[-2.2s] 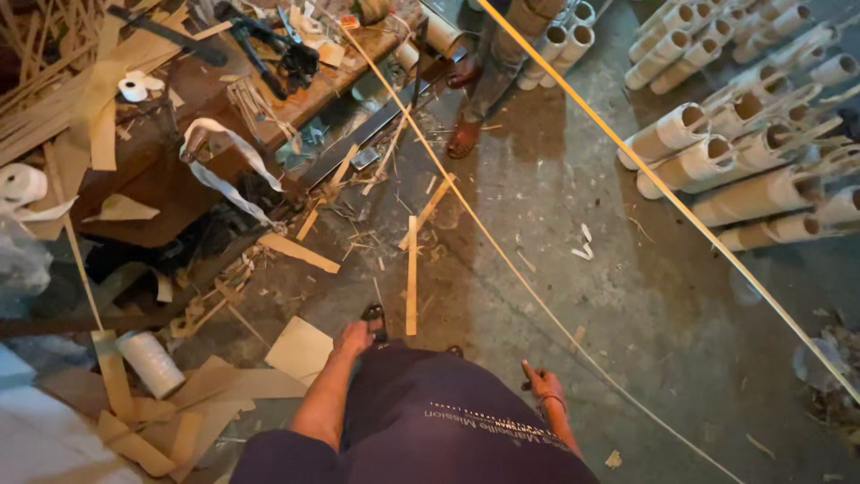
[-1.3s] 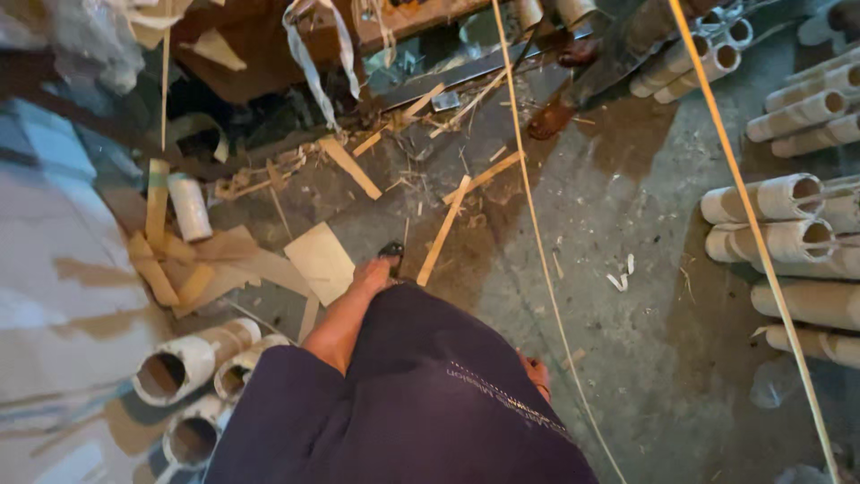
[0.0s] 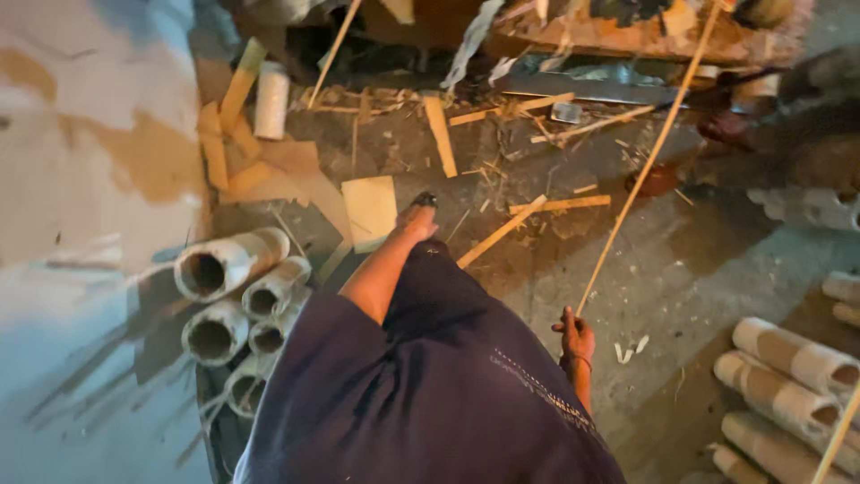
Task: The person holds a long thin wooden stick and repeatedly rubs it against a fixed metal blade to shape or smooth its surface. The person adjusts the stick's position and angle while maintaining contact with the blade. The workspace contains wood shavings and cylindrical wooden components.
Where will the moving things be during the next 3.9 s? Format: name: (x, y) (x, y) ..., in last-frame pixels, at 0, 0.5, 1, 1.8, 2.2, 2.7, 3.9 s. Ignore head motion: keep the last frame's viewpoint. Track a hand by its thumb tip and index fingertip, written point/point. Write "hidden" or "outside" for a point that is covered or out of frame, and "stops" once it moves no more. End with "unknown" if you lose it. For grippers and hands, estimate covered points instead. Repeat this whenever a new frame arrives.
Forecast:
long taut wooden strip: (838, 433) (838, 433) (838, 433) (838, 433) outside outside outside
left hand: (443, 226)/(443, 210) (442, 221)/(433, 208) (563, 140)/(547, 147) outside outside outside outside
right hand: (566, 301)/(563, 312) (600, 312)/(597, 323) (733, 237)/(729, 246) outside outside outside outside

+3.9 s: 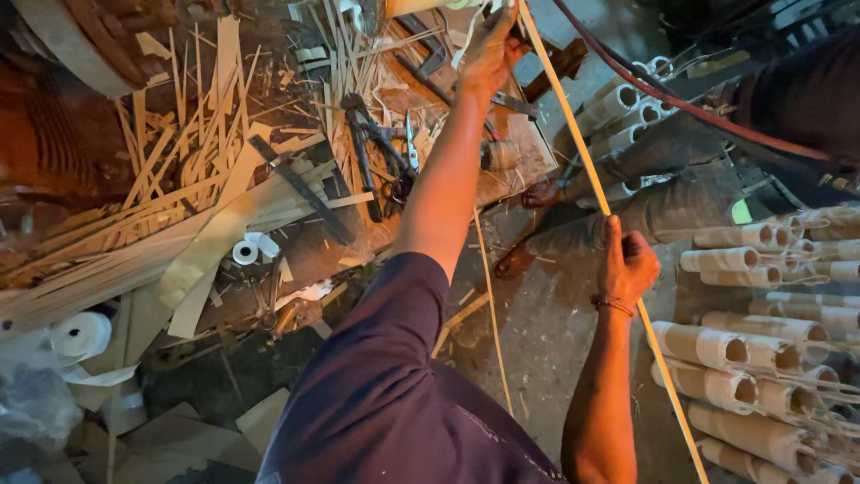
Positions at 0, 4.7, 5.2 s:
long taut wooden strip: (606, 212) (585, 223) (585, 218)
right hand: (613, 219)/(615, 251) (586, 227)/(584, 251) (585, 222)/(589, 247)

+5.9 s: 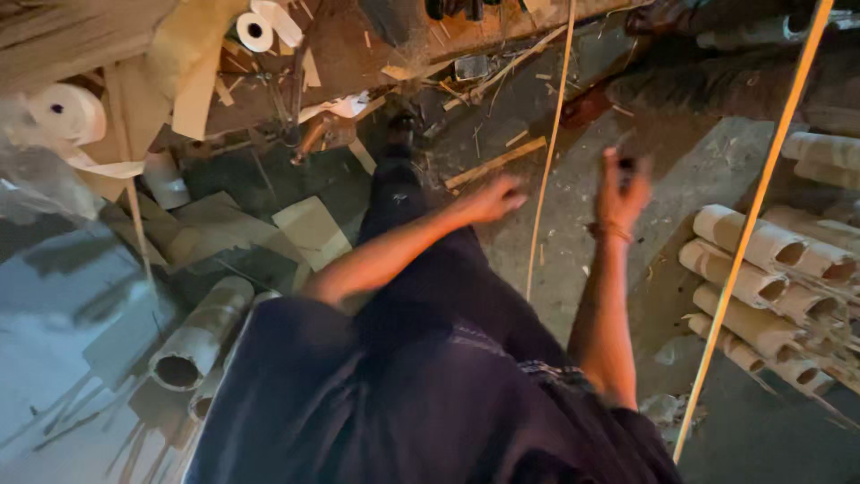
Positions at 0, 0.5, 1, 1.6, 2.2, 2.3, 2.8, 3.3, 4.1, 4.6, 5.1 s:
long flexible wooden strip: (548, 161) (548, 161) (548, 161) (548, 161) (548, 161) (548, 161) (548, 161) (597, 159) (782, 116) (840, 152) (828, 111)
left hand: (532, 199)/(534, 176) (423, 228)/(417, 226) (538, 209)/(540, 190) (507, 230)/(506, 222) (511, 175)/(495, 160) (529, 153)/(515, 147) (597, 21)/(546, 7) outside (715, 83)/(723, 74) unknown
right hand: (613, 153)/(619, 162) (536, 177)/(545, 179) (486, 338)/(478, 346) (419, 310)/(411, 315) (467, 349)/(459, 357) (470, 353)/(463, 363) (468, 294)/(466, 297) (488, 306)/(492, 308) (752, 160)/(712, 189) (804, 186)/(757, 209) (816, 147)/(756, 185)

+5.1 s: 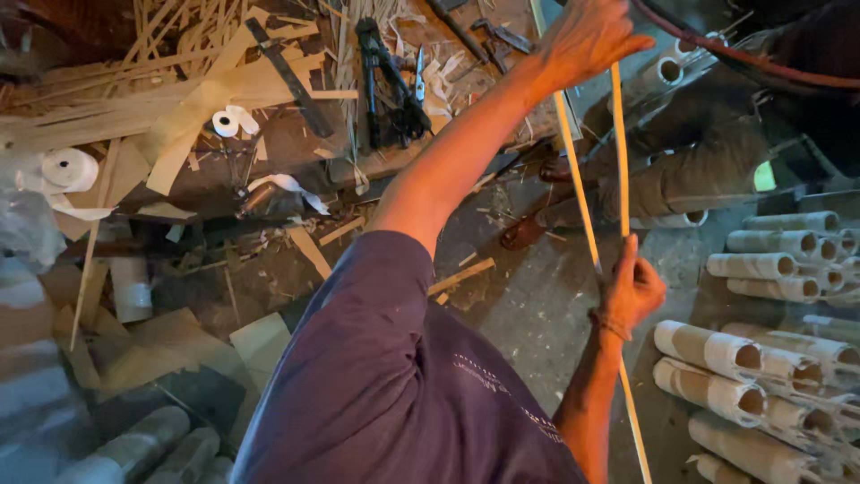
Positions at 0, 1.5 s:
long flexible wooden strip: (625, 215) (733, 244)
right hand: (634, 240)/(615, 273) (752, 258)/(741, 280)

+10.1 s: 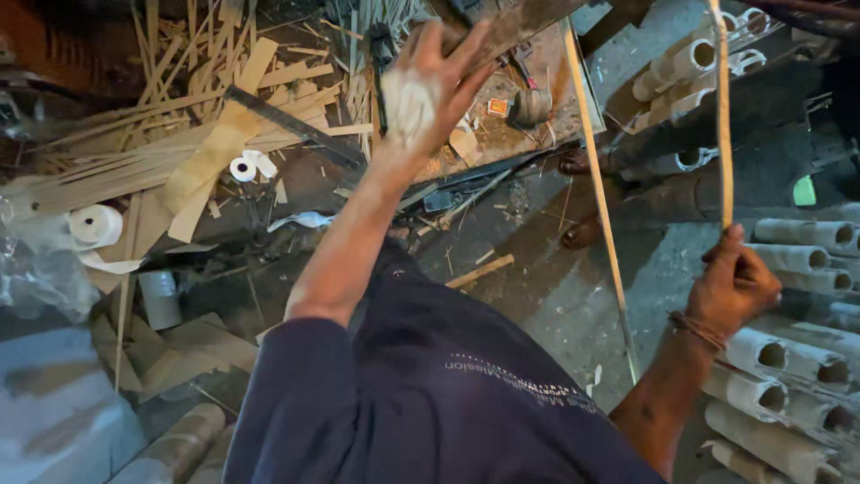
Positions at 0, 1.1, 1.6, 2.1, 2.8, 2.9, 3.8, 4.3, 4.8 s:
long flexible wooden strip: (727, 202) (686, 214) (684, 213) (666, 214) (666, 205) stops
flat metal blade: (524, 21) outside outside outside outside outside outside outside outside
left hand: (485, 70)/(483, 22) outside outside outside outside outside outside outside outside
right hand: (736, 229)/(709, 255) (694, 236)/(674, 259) (691, 237)/(672, 265) (676, 237)/(659, 261) (674, 229)/(656, 253) (671, 229)/(653, 252) (675, 224)/(657, 243) stops

